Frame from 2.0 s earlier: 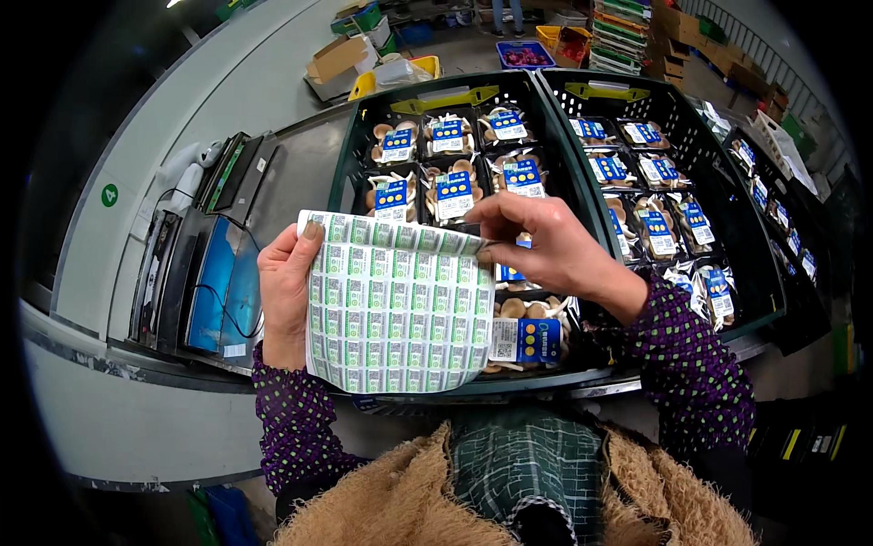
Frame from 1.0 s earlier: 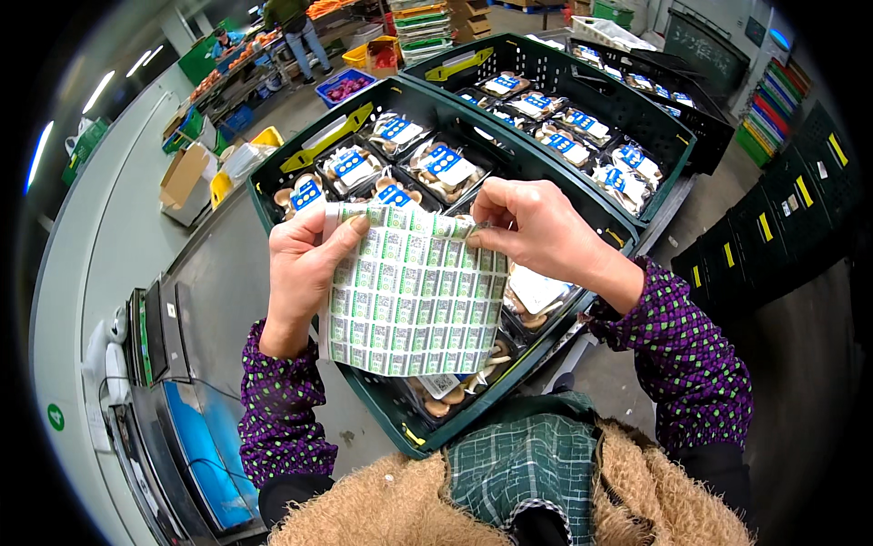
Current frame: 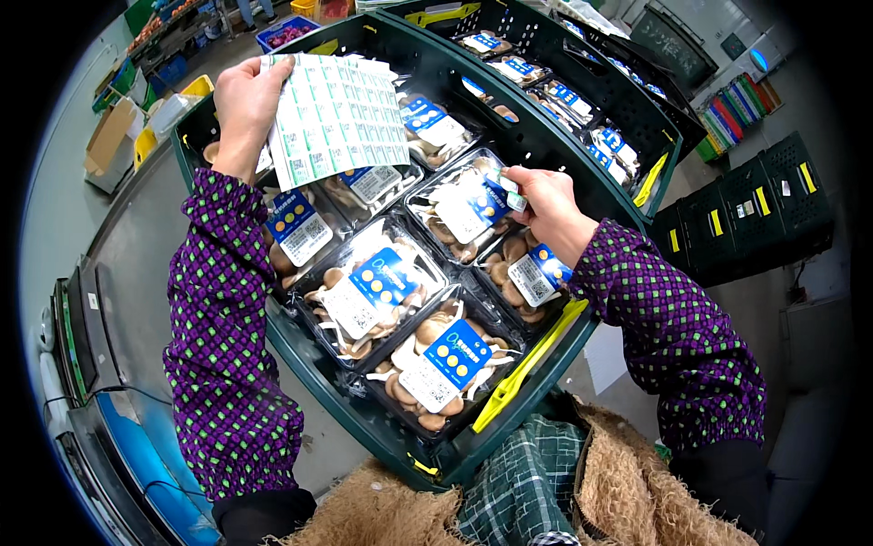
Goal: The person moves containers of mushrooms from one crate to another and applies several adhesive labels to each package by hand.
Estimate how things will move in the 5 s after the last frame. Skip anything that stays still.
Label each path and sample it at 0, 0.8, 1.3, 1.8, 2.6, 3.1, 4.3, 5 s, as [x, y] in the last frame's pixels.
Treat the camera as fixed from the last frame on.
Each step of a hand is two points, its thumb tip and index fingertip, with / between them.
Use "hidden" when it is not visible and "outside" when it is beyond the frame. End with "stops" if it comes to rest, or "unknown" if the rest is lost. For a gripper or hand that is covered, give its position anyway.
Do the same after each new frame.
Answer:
sheet of green QR stickers: [336, 117] [341, 120] [362, 129] [357, 133] [355, 130] [365, 133] [367, 125] [384, 144]
small green QR sticker: [517, 202] [528, 209] [583, 238] [580, 236] [577, 262] hidden hidden hidden
small green QR sticker: [507, 184] [512, 194] [570, 233] [563, 230] [565, 240] [439, 270] [398, 253] hidden
left hand: [288, 61]/[287, 69] [300, 54]/[298, 59] [318, 52]/[322, 63] [318, 49]/[315, 66] [314, 51]/[311, 68] [309, 58]/[306, 59] [304, 54]/[298, 62] [344, 75]/[351, 69]
right hand: [505, 167]/[509, 177] [515, 170]/[523, 188] [588, 218]/[582, 219] [589, 220]/[582, 222] [566, 220]/[573, 231] [464, 267]/[453, 253] [420, 259]/[408, 242] [441, 95]/[435, 66]

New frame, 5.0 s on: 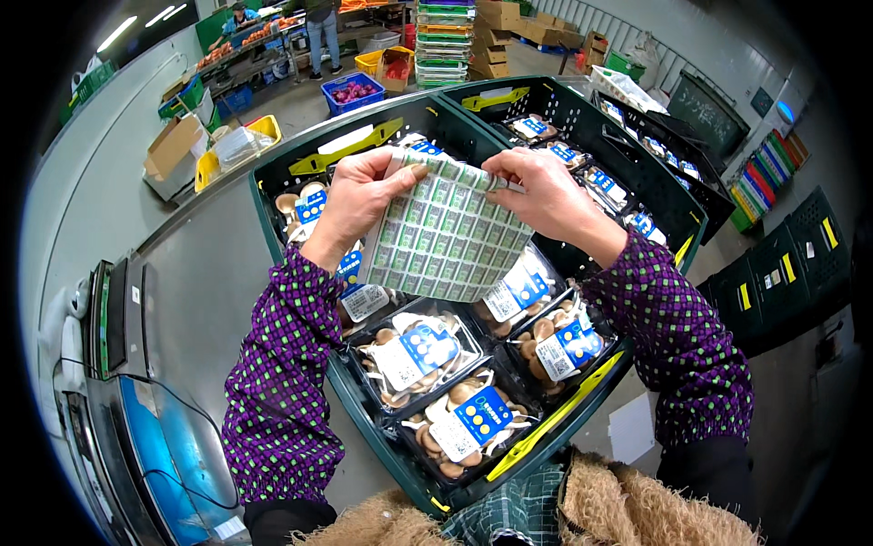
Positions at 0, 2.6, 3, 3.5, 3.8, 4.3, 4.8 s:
sheet of green QR stickers: [445, 229] hidden [284, 319] [478, 468] hidden hidden hidden
mushroom pack with blue label: hidden hidden [638, 254] [638, 254] [638, 254] [638, 254] [587, 285]
mushroom pack with blue label: hidden hidden [648, 237] [648, 237] [648, 237] [648, 237] [627, 267]
right hand: [496, 199]/[493, 173] [513, 386]/[514, 398] [542, 382]/[535, 376] [595, 416]/[599, 401] [789, 304]/[791, 298] [658, 210]/[653, 205] [595, 249]/[594, 245]

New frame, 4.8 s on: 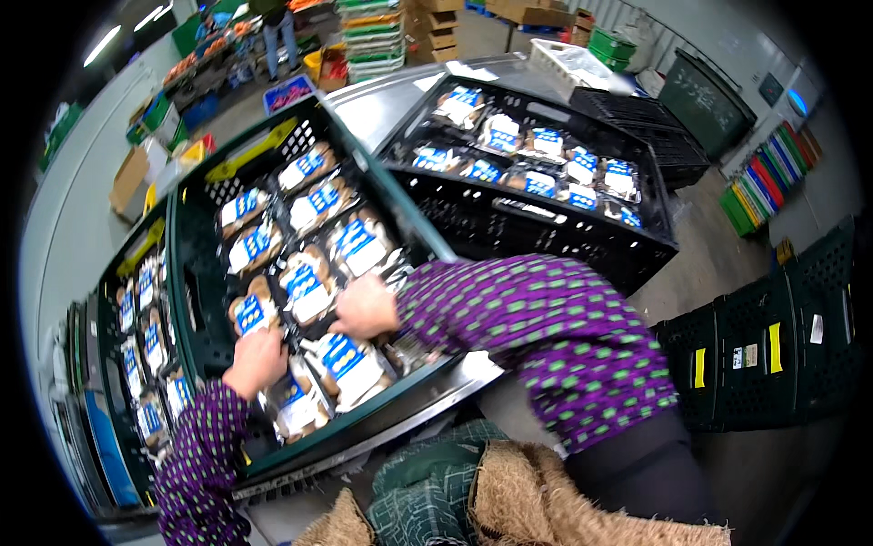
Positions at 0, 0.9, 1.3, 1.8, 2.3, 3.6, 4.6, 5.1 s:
mushroom pack with blue label: [348, 366] [512, 106] [466, 101] stops
mushroom pack with blue label: [409, 349] [577, 137] [513, 113] stops
mushroom pack with blue label: [307, 285] [307, 285] [307, 285] [317, 283] [306, 299] [558, 128] stops
mushroom pack with blue label: [362, 246] [362, 246] [362, 246] [375, 252] hidden [597, 161] [597, 149] [597, 149]
mushroom pack with blue label: [252, 313] [252, 313] [252, 313] [274, 321] [263, 322] [401, 121] [449, 142] [449, 142]
mushroom pack with blue label: [293, 401] [293, 401] [293, 401] [293, 401] [293, 401] [293, 401] [293, 401] [335, 344]
left hand: [283, 348]/[274, 348] [290, 350]/[274, 353] [277, 333]/[268, 339] [274, 275]/[260, 272] [251, 269]/[249, 274] [449, 47]/[419, 64] [247, 292]/[236, 297] [286, 215]/[275, 199]
right hand: [337, 331]/[356, 318] [528, 76]/[538, 90] [517, 75]/[521, 79] [321, 240]/[324, 236] [284, 252]/[287, 248] [599, 118]/[602, 116] [316, 324]/[324, 299] [329, 301]/[330, 281]

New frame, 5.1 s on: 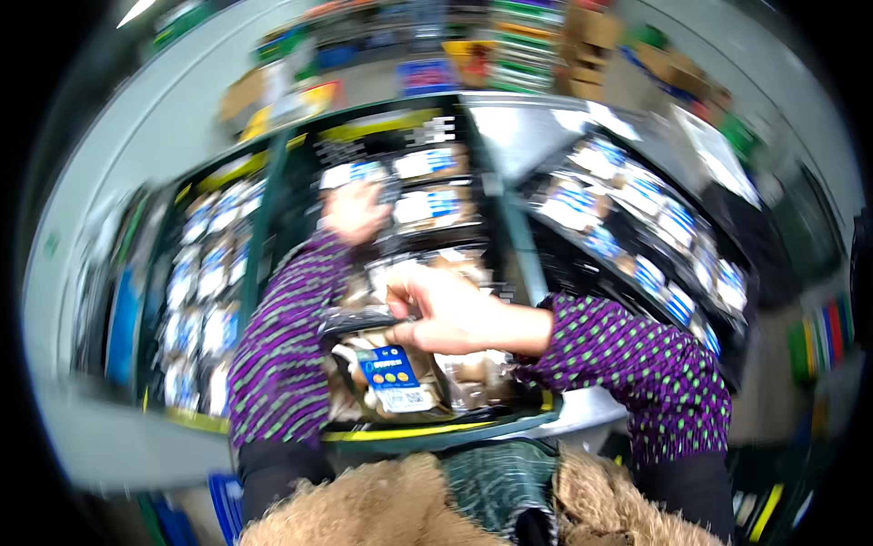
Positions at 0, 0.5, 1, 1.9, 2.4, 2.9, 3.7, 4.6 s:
mushroom pack with blue label: [389, 374] [616, 240] stops
mushroom pack with blue label: [434, 207] [434, 207] [426, 220] [688, 256] [673, 282] [659, 302] [651, 295] hidden
mushroom pack with blue label: [342, 226] [342, 226] [344, 233] [471, 182] [687, 236] [648, 281] hidden [689, 274]
mushroom pack with blue label: [430, 162] [430, 162] [430, 162] [430, 162] [430, 162] [430, 162] [427, 163] [731, 343]
left hand: [379, 211]/[373, 191] [387, 210]/[381, 196] [396, 206]/[377, 213] [491, 18]/[468, 55] [674, 137]/[676, 154] [660, 265]/[659, 256] [422, 187]/[418, 175] [742, 321]/[734, 312]
right hand: [398, 331]/[406, 312] [651, 222]/[652, 225] [455, 181]/[458, 169] [703, 221]/[696, 218] [727, 241]/[705, 241] [696, 286]/[682, 313] [732, 303]/[731, 321] [769, 345]/[757, 334]

